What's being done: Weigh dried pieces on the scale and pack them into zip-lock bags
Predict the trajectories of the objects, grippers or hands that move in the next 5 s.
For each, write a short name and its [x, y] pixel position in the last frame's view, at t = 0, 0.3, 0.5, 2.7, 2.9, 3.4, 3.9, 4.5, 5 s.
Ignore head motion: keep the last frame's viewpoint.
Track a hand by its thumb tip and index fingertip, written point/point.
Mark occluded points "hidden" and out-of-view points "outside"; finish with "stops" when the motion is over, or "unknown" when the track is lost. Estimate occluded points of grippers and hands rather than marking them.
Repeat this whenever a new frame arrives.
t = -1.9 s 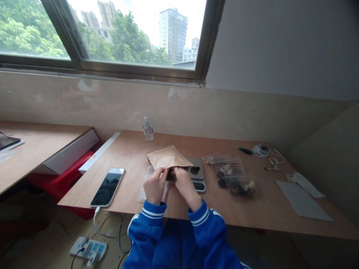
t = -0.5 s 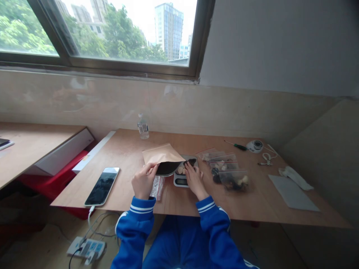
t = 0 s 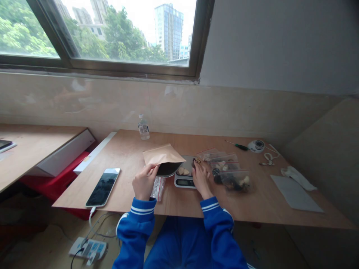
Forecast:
round brown dried slice: hidden hidden hidden hidden hidden [172, 173] [195, 170] stops

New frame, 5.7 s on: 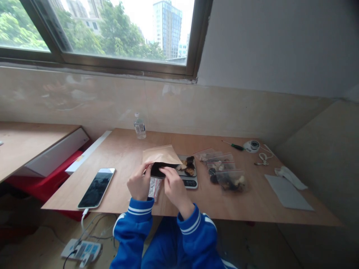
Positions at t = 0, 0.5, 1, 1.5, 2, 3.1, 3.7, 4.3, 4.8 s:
brown paper pouch with red label: [161, 158] [157, 160] [159, 159] [155, 146] stops
left hand: [151, 166]/[151, 163] [150, 169]/[149, 165] [149, 168]/[148, 163] [147, 138]/[138, 131] [151, 174]/[151, 173] [152, 181]/[154, 181] [158, 185]/[156, 187] [156, 184]/[156, 185] [151, 167]/[148, 168]
right hand: [169, 178]/[159, 171] [145, 160]/[145, 159] unknown

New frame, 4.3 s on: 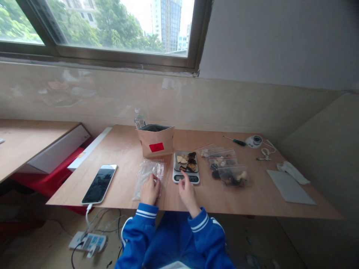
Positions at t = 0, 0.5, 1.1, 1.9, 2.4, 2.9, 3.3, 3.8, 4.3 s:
brown paper pouch with red label: [156, 141] [156, 141] [161, 153] [160, 154] [163, 152] [158, 142] stops
dark-edged dried strip: [183, 169] [183, 169] [183, 169] [183, 169] [183, 169] [183, 169] [185, 167] [166, 168] [167, 173]
dark dried strip: hidden hidden hidden hidden hidden [195, 161] [197, 164] [181, 165] [181, 165]
left hand: [158, 179]/[158, 181] [152, 163]/[149, 164] [151, 157]/[151, 157] [153, 163]/[154, 161] [155, 152]/[154, 151] [153, 146]/[149, 140] [185, 172]/[186, 165] [167, 171]/[167, 168] [169, 176]/[170, 173]
right hand: [181, 181]/[180, 171] [168, 199]/[159, 200] [162, 178]/[155, 165] unknown

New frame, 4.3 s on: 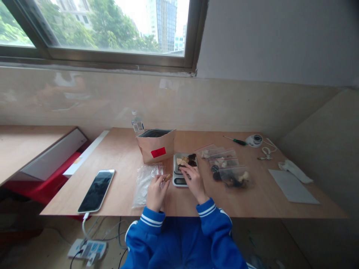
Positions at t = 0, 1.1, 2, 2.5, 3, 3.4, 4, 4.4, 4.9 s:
empty clear zip-lock bag: [146, 185] [146, 185] [151, 189] [149, 194] [150, 191] [144, 190] stops
small brown dried strip: hidden hidden hidden [215, 189] [215, 189] [215, 189] [213, 185] [214, 186] [186, 170]
left hand: [169, 180]/[170, 177] [160, 185]/[158, 184] [146, 184]/[143, 186] [146, 184]/[144, 185] [147, 184]/[145, 185] [150, 185]/[148, 185] [176, 153]/[181, 145] [170, 158]/[174, 153] [173, 168]/[177, 167]
right hand: [185, 171]/[180, 169] [214, 191]/[211, 182] [210, 187]/[206, 182] [186, 172]/[183, 168] [190, 172]/[189, 169] [194, 169]/[191, 164] [212, 186]/[209, 181] [212, 187]/[210, 181] [188, 171]/[184, 166]

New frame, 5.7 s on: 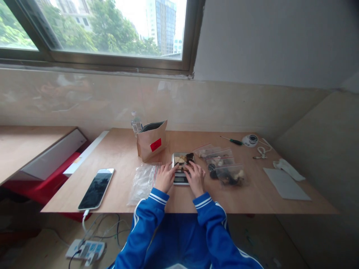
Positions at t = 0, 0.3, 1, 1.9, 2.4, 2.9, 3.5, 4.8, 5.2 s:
empty clear zip-lock bag: [143, 183] [143, 183] [146, 184] [155, 184] [152, 182] [152, 178] [152, 180] [153, 173] [153, 173]
dark dried slice: hidden hidden [191, 162] [191, 162] [192, 159] [207, 183] [210, 188] [192, 156] [190, 156]
small tan dried piece: hidden hidden hidden hidden hidden hidden hidden [185, 154] [172, 147]
left hand: [173, 173]/[178, 165] [155, 179]/[156, 174] [151, 185]/[151, 184] [152, 187]/[150, 186] [150, 189]/[148, 187] [147, 186]/[144, 187] [147, 186]/[144, 185] [184, 153]/[184, 151] [171, 148]/[171, 147]
right hand: [187, 170]/[185, 165] [198, 178]/[196, 172] [174, 199]/[166, 196] [183, 191]/[179, 194] [192, 159]/[191, 158] [211, 183]/[209, 180] [211, 188]/[209, 183] [194, 157]/[191, 156] [195, 155]/[191, 152]

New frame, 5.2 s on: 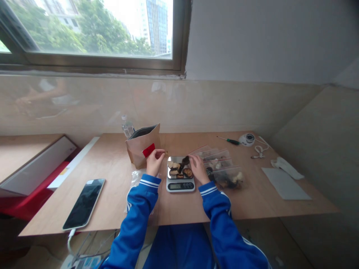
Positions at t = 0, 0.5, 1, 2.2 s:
brown paper pouch with red label: [143, 146] [143, 146] [143, 146] [156, 155]
small tan dried piece: [166, 152] [174, 188] [192, 200] hidden
left hand: [165, 153]/[165, 152] [171, 189]/[172, 186] [178, 204]/[180, 201] [145, 159]/[146, 157]
right hand: [191, 159]/[187, 156] [195, 173]/[194, 165] [195, 201]/[193, 195] [169, 177]/[163, 165]

